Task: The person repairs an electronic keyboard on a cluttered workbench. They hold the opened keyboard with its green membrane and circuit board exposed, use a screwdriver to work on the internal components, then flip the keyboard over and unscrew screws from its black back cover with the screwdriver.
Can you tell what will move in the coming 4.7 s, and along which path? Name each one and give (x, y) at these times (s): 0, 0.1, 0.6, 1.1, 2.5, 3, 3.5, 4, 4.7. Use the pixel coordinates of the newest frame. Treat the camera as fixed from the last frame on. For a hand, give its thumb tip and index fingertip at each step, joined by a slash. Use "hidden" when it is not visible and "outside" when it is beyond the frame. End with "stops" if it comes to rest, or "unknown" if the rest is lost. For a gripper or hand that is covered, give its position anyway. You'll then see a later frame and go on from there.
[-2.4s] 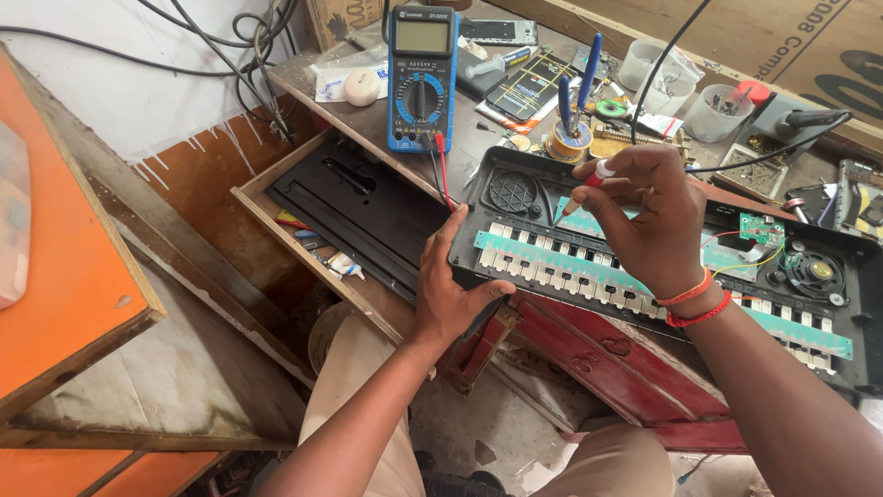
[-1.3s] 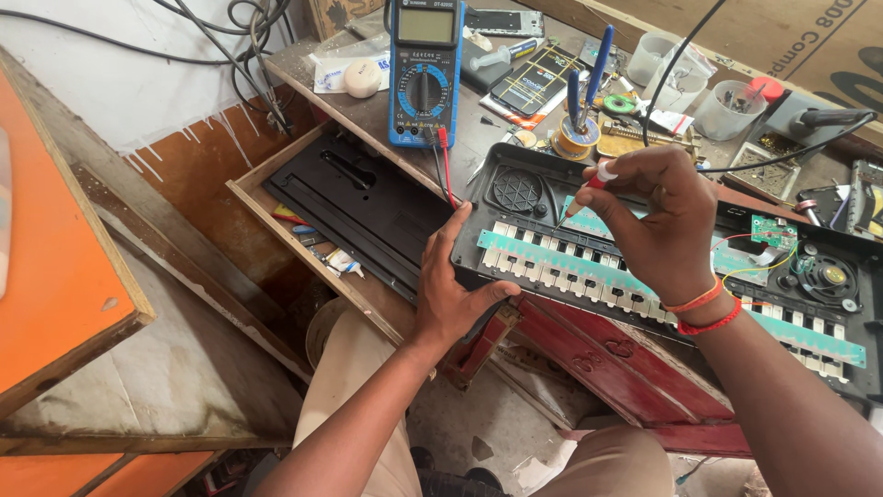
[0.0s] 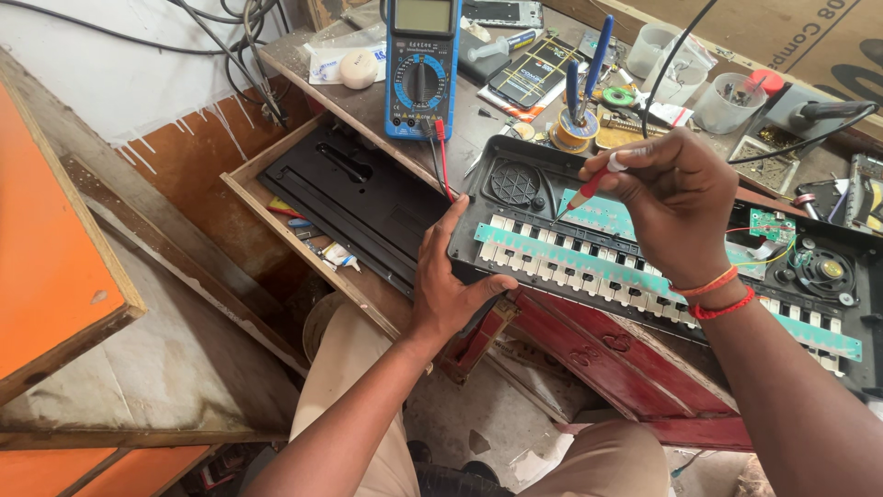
right hand: (607, 174)/(626, 166) (600, 179)/(620, 169) (605, 179)/(626, 167) (595, 182)/(618, 170) (592, 190)/(617, 162) (584, 197)/(615, 163) (584, 188)/(613, 163) stops

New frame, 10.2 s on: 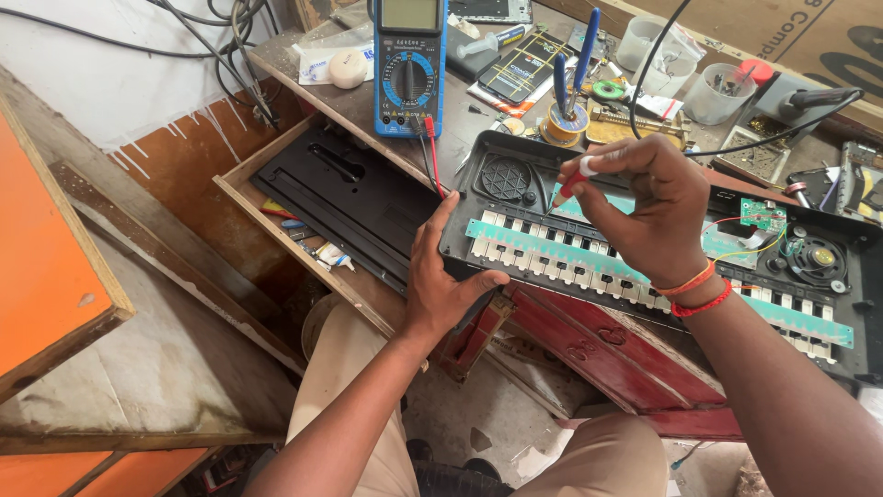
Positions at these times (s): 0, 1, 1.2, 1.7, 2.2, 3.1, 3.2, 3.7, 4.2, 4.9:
red and cream screwdriver: (567, 189) (624, 168) (631, 182) (626, 183) (623, 185) (621, 203) (619, 203) (629, 197) (640, 190) (638, 190)
right hand: (579, 189)/(598, 170) (642, 141)/(676, 128) (645, 144)/(673, 133) (637, 150)/(663, 140) (634, 154)/(661, 141) (638, 194)/(650, 186) (636, 196)/(649, 189) (650, 179)/(675, 167) (666, 159)/(699, 153) (666, 171)/(686, 143)

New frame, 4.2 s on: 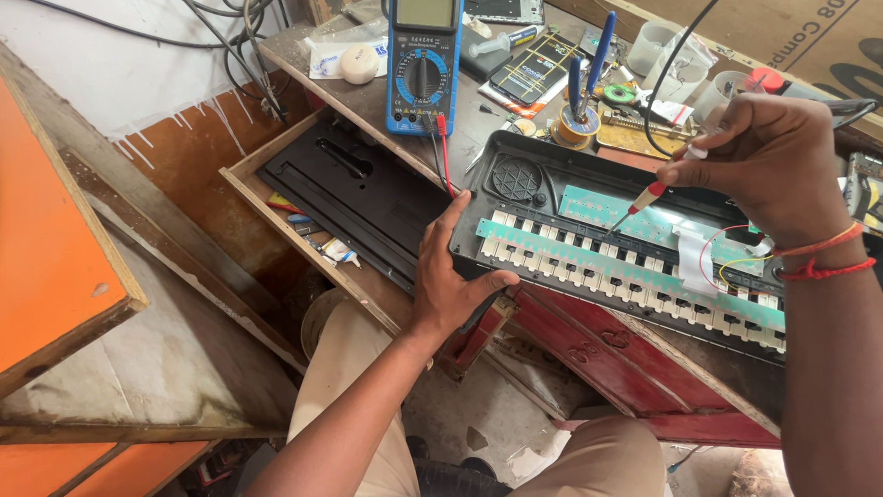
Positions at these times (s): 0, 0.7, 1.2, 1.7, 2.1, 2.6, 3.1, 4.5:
red and cream screwdriver: (648, 195) (648, 195) (643, 197) (644, 195) (638, 196) (638, 194) (633, 184) (628, 186)
left hand: (518, 283)/(462, 194) (517, 283)/(459, 196) (518, 283)/(462, 193) (517, 281)/(461, 194) (517, 282)/(460, 193) (517, 282)/(460, 194) (428, 244)/(382, 189) (370, 248)/(374, 232)
right hand: (676, 165)/(710, 160) (676, 177)/(698, 150) (658, 175)/(694, 160) (650, 174)/(689, 159) (643, 176)/(677, 159) (630, 184)/(652, 165) (622, 172)/(628, 174) (615, 178)/(623, 179)

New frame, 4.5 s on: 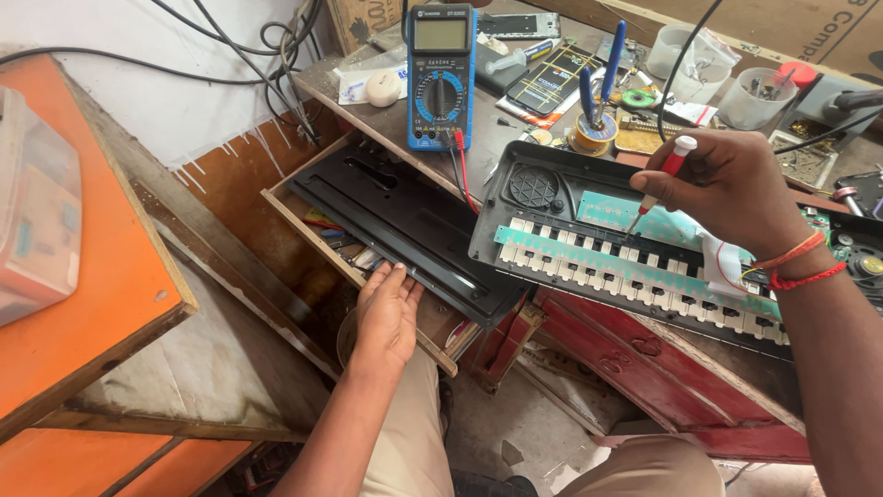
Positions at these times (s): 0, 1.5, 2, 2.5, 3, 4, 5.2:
red and cream screwdriver: (655, 189) (793, 163) (681, 175) (439, 140) (370, 109) (366, 98) (517, 223)
black keyboard back cover: (408, 232) (346, 276) (385, 272) (364, 281) (350, 291) (360, 308) (433, 314)
yellow box with red top: hidden (295, 137) (295, 137) (295, 137) (295, 137) (323, 133) (342, 138)
left hand: (401, 259)/(405, 245) (348, 328)/(352, 306) (368, 313)/(375, 289) (343, 325)/(351, 303) (329, 343)/(341, 319) (337, 355)/(352, 336) (487, 407)/(463, 354)
right hand: (641, 182)/(651, 182) (879, 119)/(828, 154) (725, 184)/(686, 194) (435, 137)/(418, 130) (336, 70)/(315, 48) (343, 86)/(336, 76) (457, 400)/(500, 231)

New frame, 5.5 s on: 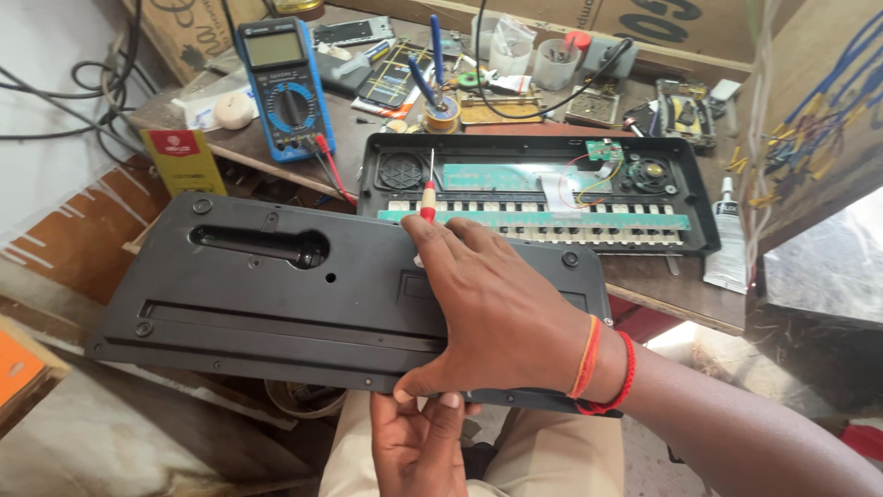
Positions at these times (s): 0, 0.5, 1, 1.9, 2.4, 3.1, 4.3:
red and cream screwdriver: (429, 204) (482, 184) (540, 91) (550, 116) (566, 113) (571, 123) (565, 124)
black keyboard back cover: (359, 304) (435, 296) (498, 202) (535, 200) (551, 196) stops
left hand: (453, 394)/(420, 350) (549, 383)/(546, 366) (505, 346)/(489, 305) (400, 307)/(376, 282) (405, 309)/(383, 283) stops
right hand: (412, 391)/(415, 214) (487, 379)/(468, 195) (543, 295)/(531, 115) (561, 265)/(533, 124) (579, 258)/(553, 121) (586, 263)/(562, 133) (577, 266)/(553, 134)

